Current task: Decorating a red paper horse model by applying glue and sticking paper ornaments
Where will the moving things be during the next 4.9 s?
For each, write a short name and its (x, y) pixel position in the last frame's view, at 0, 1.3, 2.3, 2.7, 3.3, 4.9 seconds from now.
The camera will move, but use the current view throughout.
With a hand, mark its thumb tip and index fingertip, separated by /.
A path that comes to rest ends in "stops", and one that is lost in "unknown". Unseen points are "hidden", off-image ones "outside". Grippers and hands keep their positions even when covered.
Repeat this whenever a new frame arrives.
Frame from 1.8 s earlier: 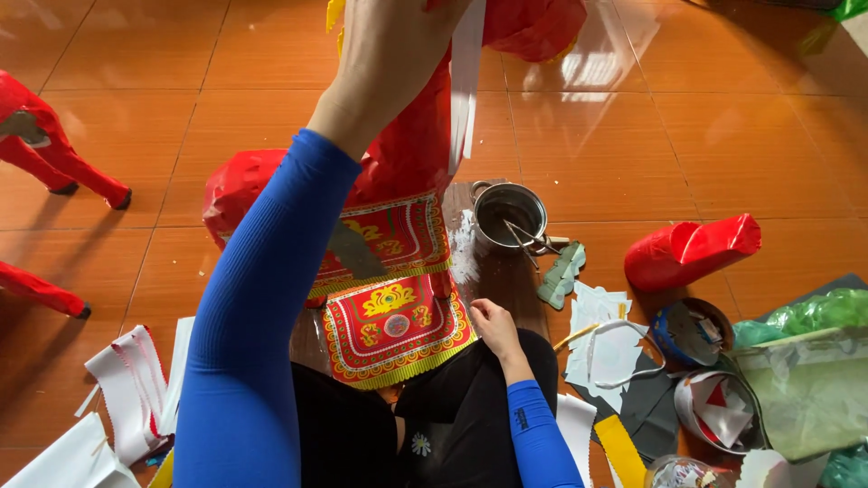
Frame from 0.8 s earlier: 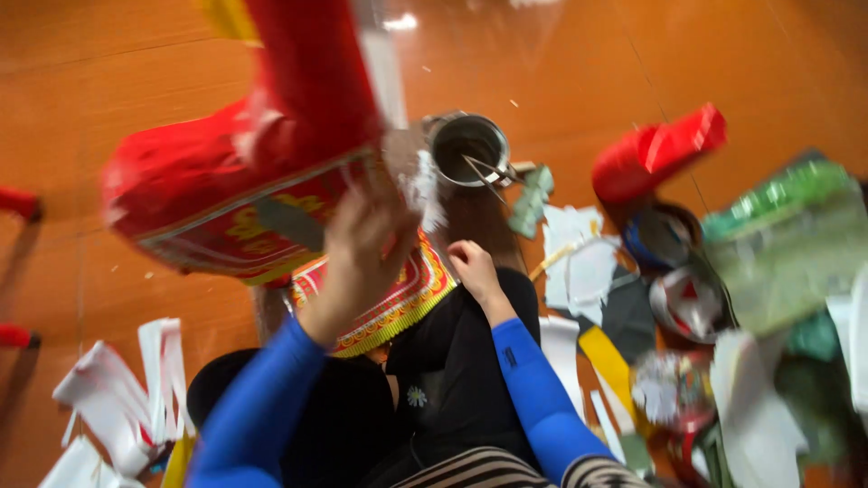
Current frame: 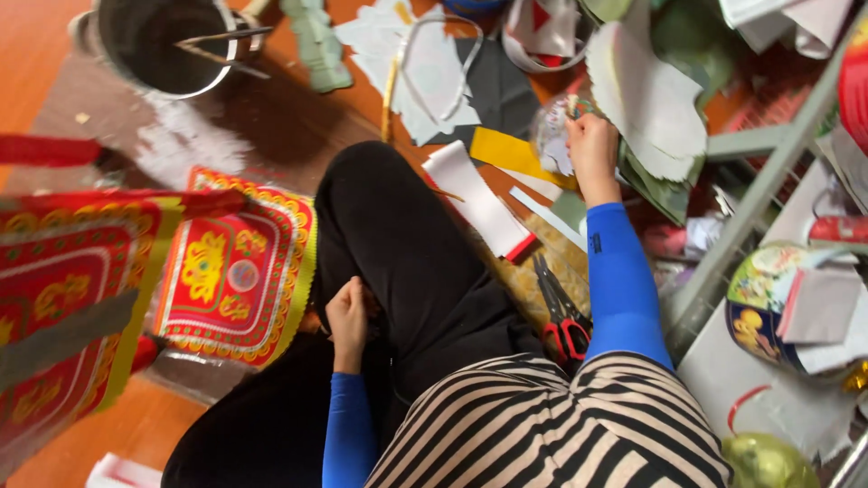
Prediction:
small colorful paper ornament: hidden hidden (261, 164) (174, 70) (207, 110) hidden
left hand: (355, 279)/(368, 306) (386, 258)/(396, 276) (306, 282)/(311, 279) (327, 276)/(328, 271) (280, 254)/(278, 247) unknown
right hand: (567, 122)/(568, 135) (480, 165)/(480, 166) (271, 154)/(266, 152) (185, 61)/(184, 64) (198, 110)/(194, 100) unknown

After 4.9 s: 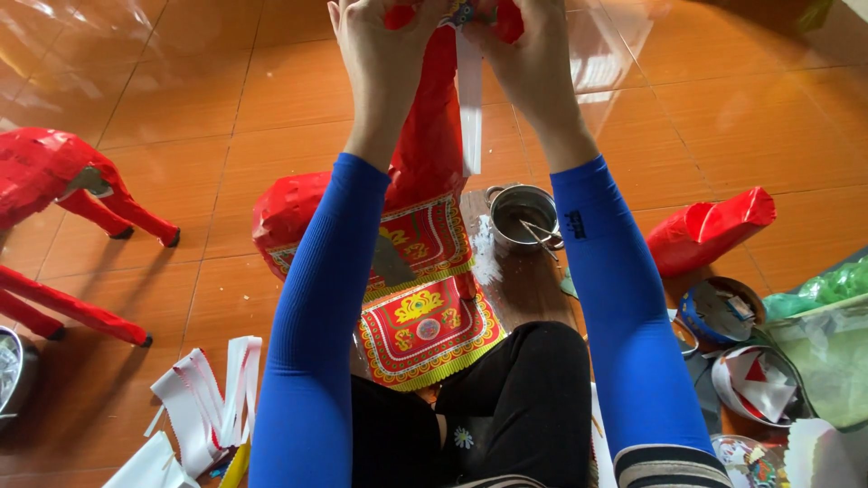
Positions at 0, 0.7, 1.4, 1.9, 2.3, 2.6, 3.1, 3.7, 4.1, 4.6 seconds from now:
pink and green paper saddle ornament with white back: (645, 326) (645, 326) (645, 326) (645, 326) (645, 326) (692, 356) (492, 393) (397, 323) (429, 325) (433, 332)
white looped cord: (662, 298) (662, 298) (662, 298) (662, 298) (662, 298) (701, 332) (490, 315) (491, 319) (509, 296) (572, 289)
left hand: outside/(424, 4) (353, 43)/(323, 21) (380, 316)/(377, 315) (383, 336)/(382, 334) (391, 344)/(390, 342) (399, 343)/(396, 338) (469, 389)/(481, 366) (394, 344)/(394, 334) (415, 329)/(416, 323) (424, 331)/(422, 334)

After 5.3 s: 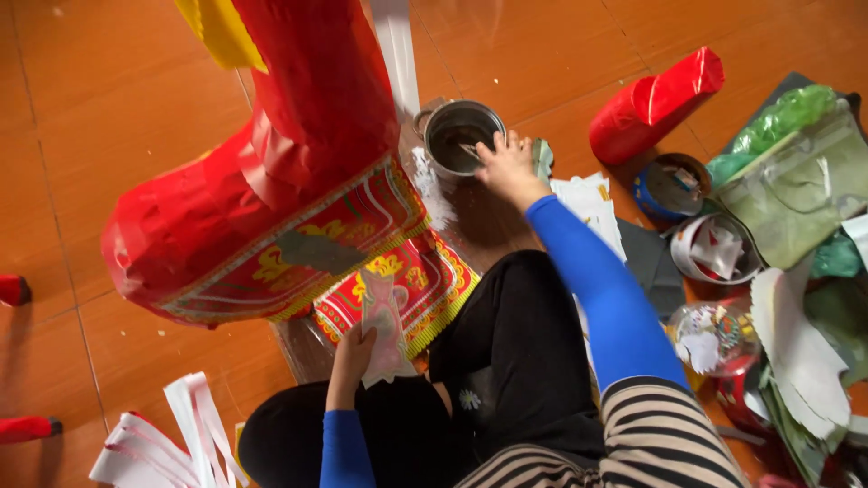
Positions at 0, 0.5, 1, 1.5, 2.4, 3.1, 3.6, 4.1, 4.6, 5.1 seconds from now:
pink and green paper saddle ornament with white back: (384, 325) (384, 325) (386, 325) (384, 314) (362, 296) (363, 294) (352, 298) (359, 286) (353, 294) (361, 289)
thin glue stick: (472, 153) (454, 179) (448, 177) (441, 193) (360, 293) (348, 297) (371, 304) (427, 322) (375, 297) (384, 347)
thin glue stick: (476, 149) (456, 176) (453, 177) (446, 193) (363, 289) (350, 291) (375, 299) (427, 319) (407, 331) (385, 344)
left hand: (376, 330)/(375, 324) (380, 331)/(378, 323) (383, 329)/(374, 319) (373, 322)/(369, 306) (373, 296)/(373, 290) (368, 295)/(368, 291) (368, 293)/(374, 301) (355, 291)/(361, 300) (370, 290)/(366, 299) (357, 288)/(363, 300)
right hand: (480, 171)/(482, 146) (485, 201)/(481, 190) (462, 218)/(457, 208) (460, 221)/(453, 211) (409, 308)/(389, 288) (396, 298)/(380, 290) (427, 322)/(410, 300) (465, 343)/(452, 321) (413, 313)/(391, 290) (447, 364)/(417, 345)

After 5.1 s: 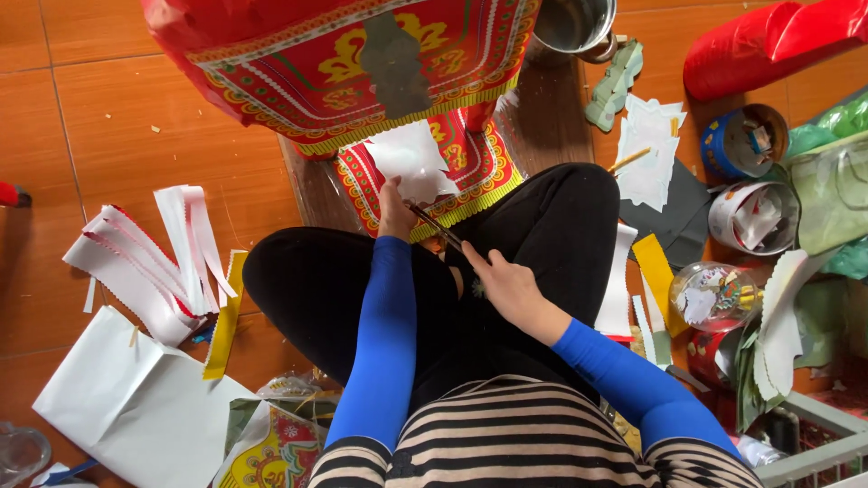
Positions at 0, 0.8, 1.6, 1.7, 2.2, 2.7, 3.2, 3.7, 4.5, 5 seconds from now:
pink and green paper saddle ornament with white back: (411, 161) (459, 211) (460, 396) (421, 428) outside outside outside outside outside outside
thin glue stick: (434, 226) (619, 67) stops
thin glue stick: (437, 224) (630, 66) stops
left hand: (396, 163)/(394, 180) (447, 255)/(420, 210) (389, 270)/(387, 248) (379, 257)/(366, 233) outside outside (372, 38)/outside (354, 79)/outside (364, 73)/outside (364, 92)/outside
right hand: (483, 265)/(461, 238) (562, 143)/(554, 127) (473, 219)/(465, 210) (461, 194)/(451, 187) outside outside outside outside outside (434, 65)/outside

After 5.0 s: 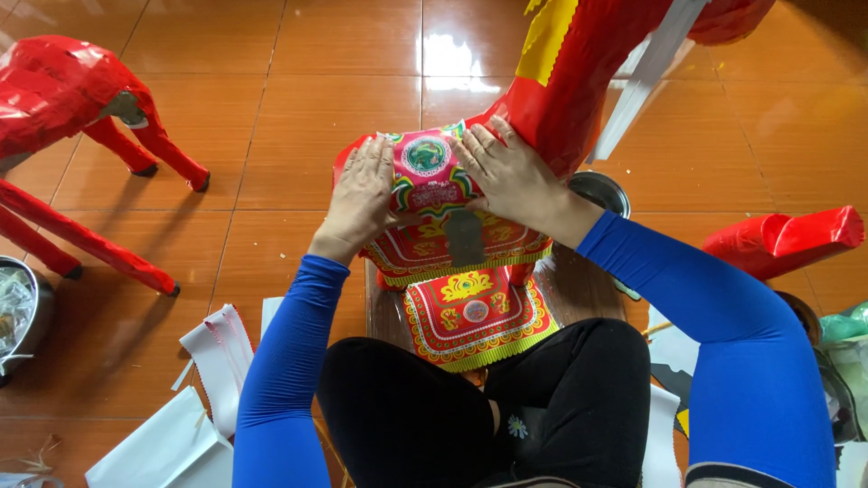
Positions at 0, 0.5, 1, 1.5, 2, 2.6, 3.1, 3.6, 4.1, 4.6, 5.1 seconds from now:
red paper horse with yellow mane: (522, 136) (522, 136) (486, 164) (421, 170) (457, 179) (458, 172) (477, 184) (477, 141) (395, 157) stops
left hand: (416, 226)/(389, 146) (394, 222)/(360, 146) (455, 331)/(454, 319) (488, 340)/(472, 312) (474, 351)/(455, 335) (412, 302)/(392, 272) (409, 290)/(390, 271) (413, 288)/(387, 266) (418, 299)/(413, 296) (431, 329)/(415, 328) (431, 335)/(420, 326)
right hand: (466, 213)/(454, 140) (484, 206)/(474, 172) (524, 265)/(534, 228) (470, 314)/(475, 284) (512, 258)/(521, 226) (487, 257)/(501, 259) (468, 267)/(482, 261) (490, 278)/(502, 251) (497, 318)/(503, 323) (663, 348)/(665, 351) (850, 465)/(860, 467)

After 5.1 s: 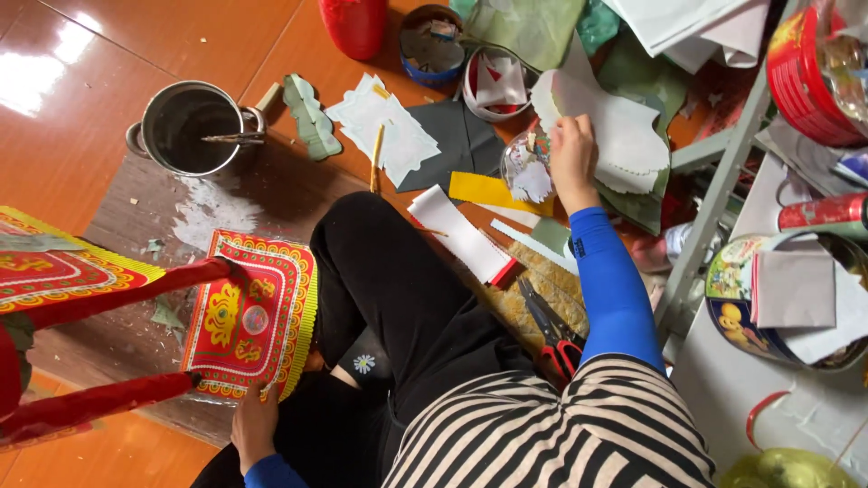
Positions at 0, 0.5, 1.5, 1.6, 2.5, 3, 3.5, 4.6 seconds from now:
thin glue stick: (233, 138) (233, 138) (233, 138) (233, 138) (207, 193) (251, 262) (269, 267) (204, 425)
large white scalloped paper cutout: (608, 125) (599, 150) (224, 377) (269, 351) (214, 388) (208, 416) (212, 420) (196, 445)
left hand: (274, 386)/(263, 385) (245, 390)/(240, 385) (243, 387)/(243, 381) (257, 399)/(251, 399) (249, 400)/(223, 388) (255, 427)/(206, 411) (256, 430)/(229, 416) (255, 419)/(257, 413)
right hand: (554, 131)/(558, 127) (583, 127)/(590, 131) (310, 366)/(309, 368) (292, 288)/(290, 288) (276, 204)/(263, 195) (297, 229)/(291, 229) (307, 234)/(307, 236) (261, 374)/(258, 375)

